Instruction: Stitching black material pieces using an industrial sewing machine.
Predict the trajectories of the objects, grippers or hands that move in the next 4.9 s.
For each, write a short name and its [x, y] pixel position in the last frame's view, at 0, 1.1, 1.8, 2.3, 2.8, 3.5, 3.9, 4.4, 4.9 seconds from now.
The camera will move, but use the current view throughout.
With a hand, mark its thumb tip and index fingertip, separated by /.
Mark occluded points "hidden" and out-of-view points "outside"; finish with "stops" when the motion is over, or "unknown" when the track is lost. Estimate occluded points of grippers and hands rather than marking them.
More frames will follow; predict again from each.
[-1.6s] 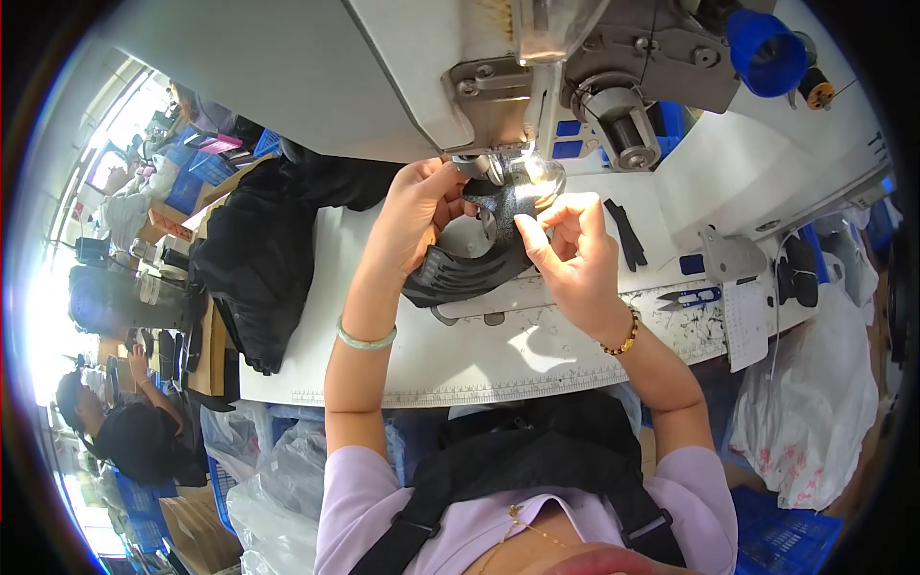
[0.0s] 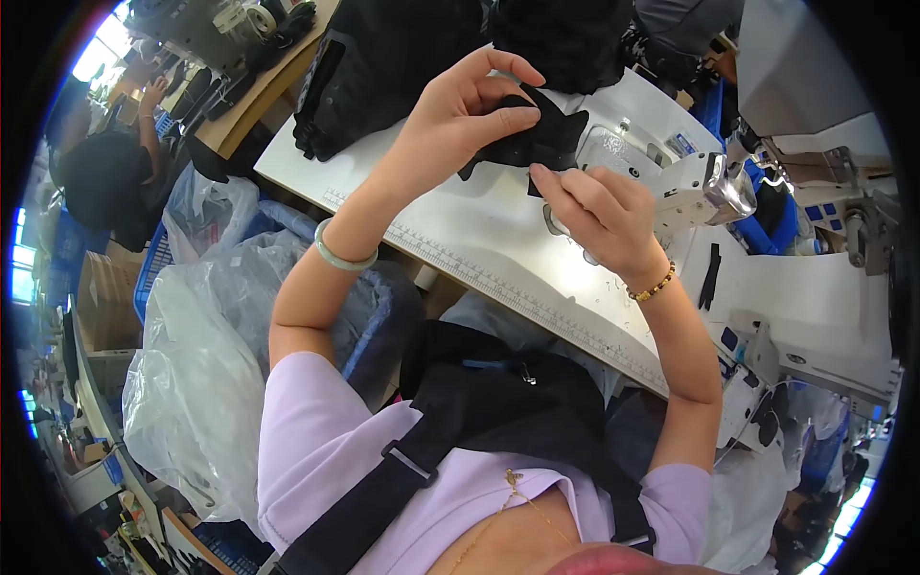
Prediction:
black shoe upper: [532, 137] [491, 177] [510, 167] [515, 181] [514, 169] [284, 168] [337, 102] hidden hidden
left hand: [525, 119]/[532, 84] [504, 223]/[518, 239] [526, 220]/[537, 221] [537, 228]/[543, 226] [535, 205]/[549, 224] [263, 103]/[273, 96] [315, 62]/[324, 58] outside [588, 20]/outside
right hand: [559, 196]/[539, 176] [526, 225]/[524, 214] [552, 209]/[541, 186] [571, 197]/[560, 182] [578, 189]/[573, 179] [323, 205]/[311, 193] [322, 163]/[317, 142] [536, 207]/[527, 191] [563, 221]/[555, 212]

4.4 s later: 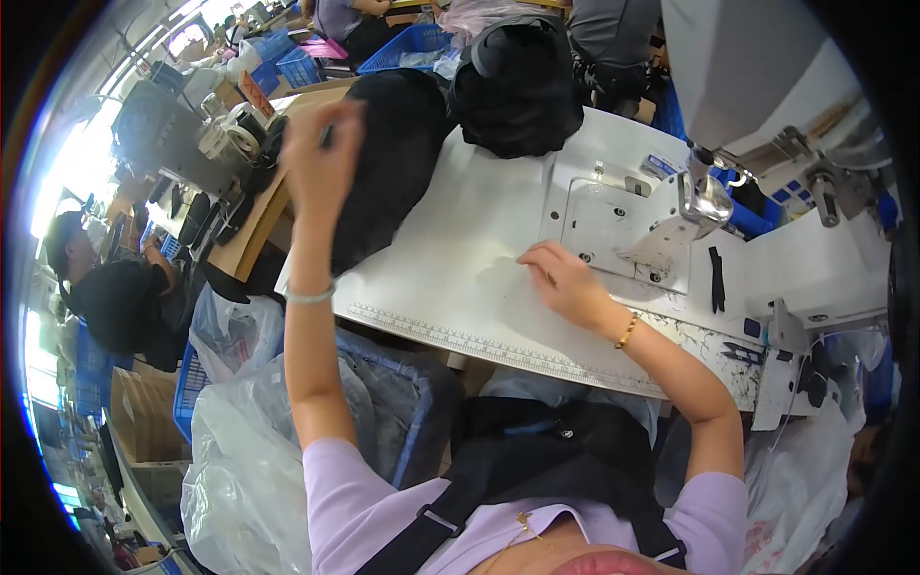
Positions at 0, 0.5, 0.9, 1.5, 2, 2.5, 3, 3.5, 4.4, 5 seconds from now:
black shoe upper: hidden [526, 59] [510, 55] [438, 26] [601, 181] [633, 198] [634, 213] [637, 221] [647, 198] [623, 206]
left hand: [351, 115]/[349, 107] [528, 82]/[521, 53] [538, 38]/[541, 22] [409, 1]/outside [621, 160]/[594, 191] [645, 141]/[650, 156] [654, 152]/[659, 159] [667, 184]/[662, 190] [666, 231]/[654, 218] [659, 272]/[675, 262]
right hand: [534, 274]/[522, 263] [561, 280]/[552, 274] [556, 287]/[547, 283] [569, 278]/[562, 256] [642, 261]/[633, 274] [672, 230]/[655, 240] [677, 228]/[661, 234] [716, 283]/[721, 277] [713, 283]/[714, 286] [710, 292]/[699, 293]

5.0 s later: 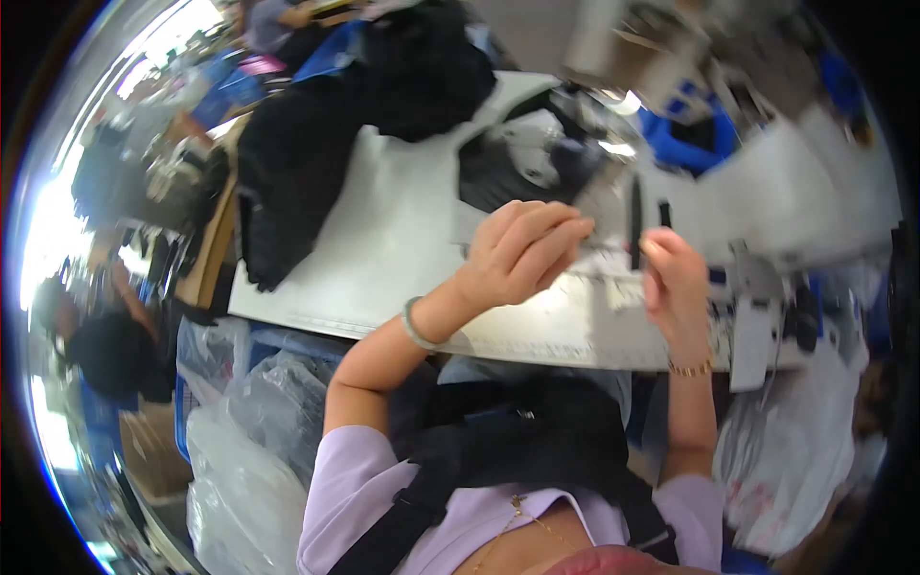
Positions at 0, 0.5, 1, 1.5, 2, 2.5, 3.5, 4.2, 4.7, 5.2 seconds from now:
black shoe upper: [529, 161] [529, 161] [529, 161] [529, 161] [529, 161] [529, 161] [529, 161] [529, 161] [542, 200] [545, 192]
black webbing strip: [635, 223] [630, 248] [607, 223] [601, 229] [597, 235] [596, 240] [590, 240] [538, 167] [588, 151] [581, 139]
left hand: [570, 231]/[580, 217] [615, 234]/[634, 217] [603, 230]/[608, 217] [597, 228]/[605, 216] [593, 229]/[596, 226] [592, 232]/[593, 229] [571, 237]/[571, 238] [531, 164]/[533, 162] [565, 142]/[561, 156] [560, 130]/[559, 144]
right hand: [648, 245]/[637, 247] [644, 249]/[631, 245] [616, 230]/[617, 220] [612, 233]/[610, 227] [610, 234]/[612, 223] [609, 235]/[607, 228] [600, 266]/[607, 233] [604, 216]/[618, 190] [593, 178]/[628, 188] [586, 179]/[594, 148]

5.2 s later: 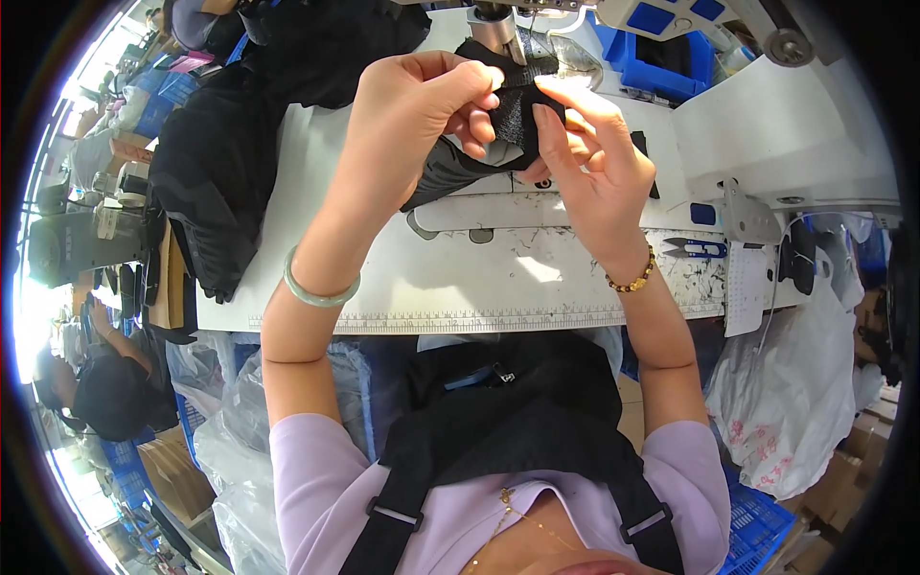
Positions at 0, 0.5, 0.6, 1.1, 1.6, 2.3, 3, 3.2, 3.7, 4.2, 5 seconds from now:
black shoe upper: [489, 144] [485, 138] [481, 139] [485, 140] [483, 138] [477, 137] [481, 154] [489, 155] [483, 150] [490, 138] [259, 225]
black webbing strip: [520, 78] [519, 76] [520, 77] [520, 81] [516, 81] [513, 77] hidden hidden hidden hidden [270, 192]
left hand: [490, 70]/[493, 88] [496, 73]/[489, 93] [494, 70]/[486, 94] [499, 68]/[501, 82] [496, 65]/[496, 82] [492, 60]/[502, 73] [482, 41]/[498, 55] [483, 49]/[497, 61] [479, 41]/[489, 54] [473, 30]/[484, 43] [262, 214]/[229, 148]
right hand: [534, 127]/[539, 87] [531, 129]/[537, 95] [528, 127]/[534, 91] [531, 129]/[536, 97] [534, 130]/[529, 96] [526, 132]/[534, 90] [539, 110]/[584, 105] [545, 118]/[587, 114] [547, 113]/[580, 106] [585, 119]/[623, 116] [291, 216]/[297, 180]

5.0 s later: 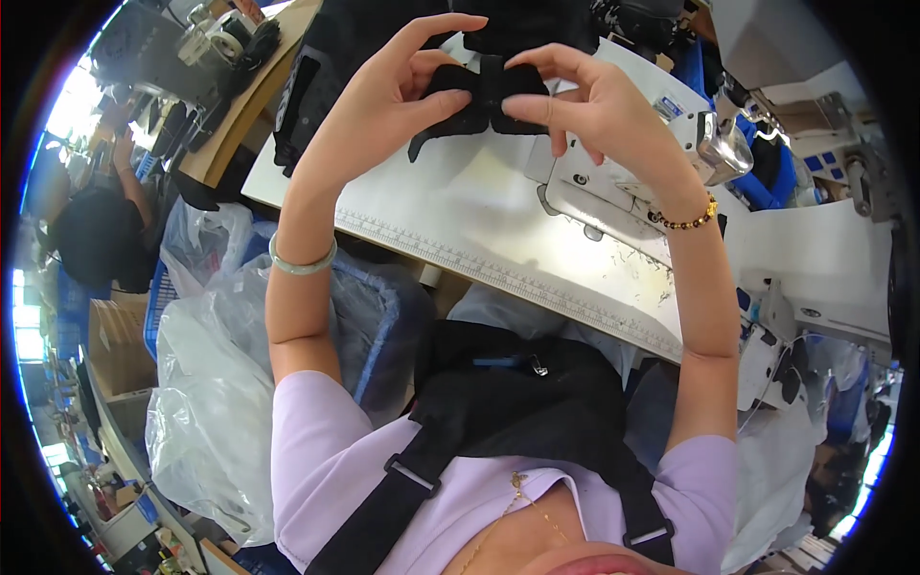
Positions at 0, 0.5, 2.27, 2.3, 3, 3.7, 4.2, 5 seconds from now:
black shoe upper: [471, 103] [500, 117] [473, 184] [475, 181] [478, 133] [490, 152] [427, 169] [310, 110]
black webbing strip: [492, 86] [521, 131] [500, 227] [502, 225] [480, 230] [516, 200] hidden hidden
left hand: [464, 99]/[482, 26] [489, 99]/[500, 50] [497, 227]/[509, 224] [499, 225]/[512, 223] [475, 225]/[490, 232] [514, 193]/[524, 187] [372, 149]/[389, 131] [281, 87]/[288, 80]
right hand: [513, 117]/[513, 94] [552, 167]/[521, 157] [524, 197]/[507, 194] [527, 194]/[510, 192] [514, 230]/[498, 216] [549, 177]/[530, 166] [476, 273]/[431, 262] [303, 191]/[311, 168]

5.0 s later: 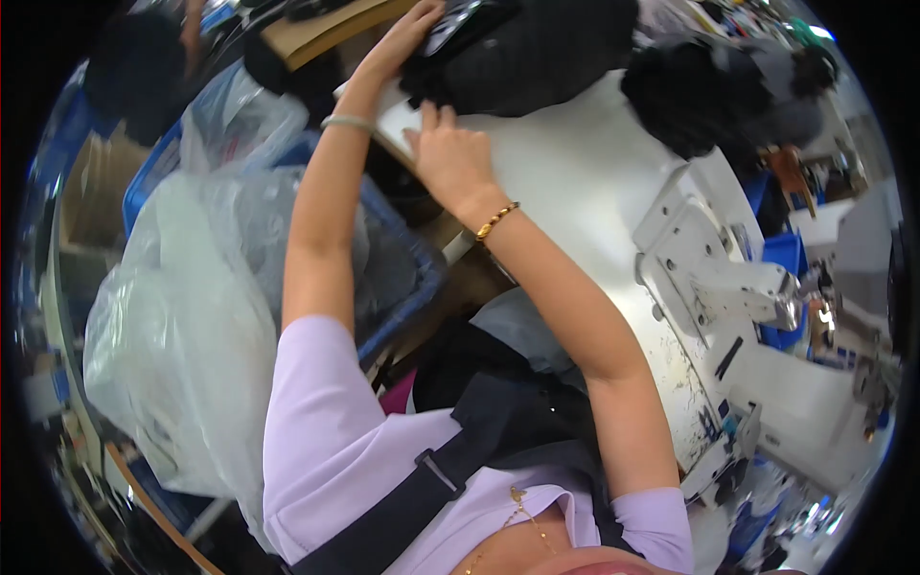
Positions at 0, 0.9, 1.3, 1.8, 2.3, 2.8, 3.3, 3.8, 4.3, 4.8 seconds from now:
black shoe upper: hidden [737, 80] [757, 36] [702, 219] [737, 267] [724, 254] stops
black webbing strip: hidden hidden hidden hidden hidden [732, 353] [732, 353] [731, 354] [751, 355] [752, 376]
left hand: [439, 16]/[447, 14] [726, 91]/[735, 67] [762, 26]/[742, 3] [744, 250]/[735, 237] [773, 247]/[775, 253] [772, 227]/[766, 233] [696, 301]/[707, 306] [675, 345]/[684, 347] [668, 342]/[688, 348] [737, 345]/[750, 347]
right hand: [411, 133]/[429, 114] [629, 286]/[631, 275] [633, 282]/[635, 271] [712, 302]/[692, 284] [765, 309]/[750, 301] [737, 310]/[725, 297] [716, 353]/[716, 357] [721, 358]/[721, 364] [734, 359]/[734, 364] [737, 366]/[735, 356]

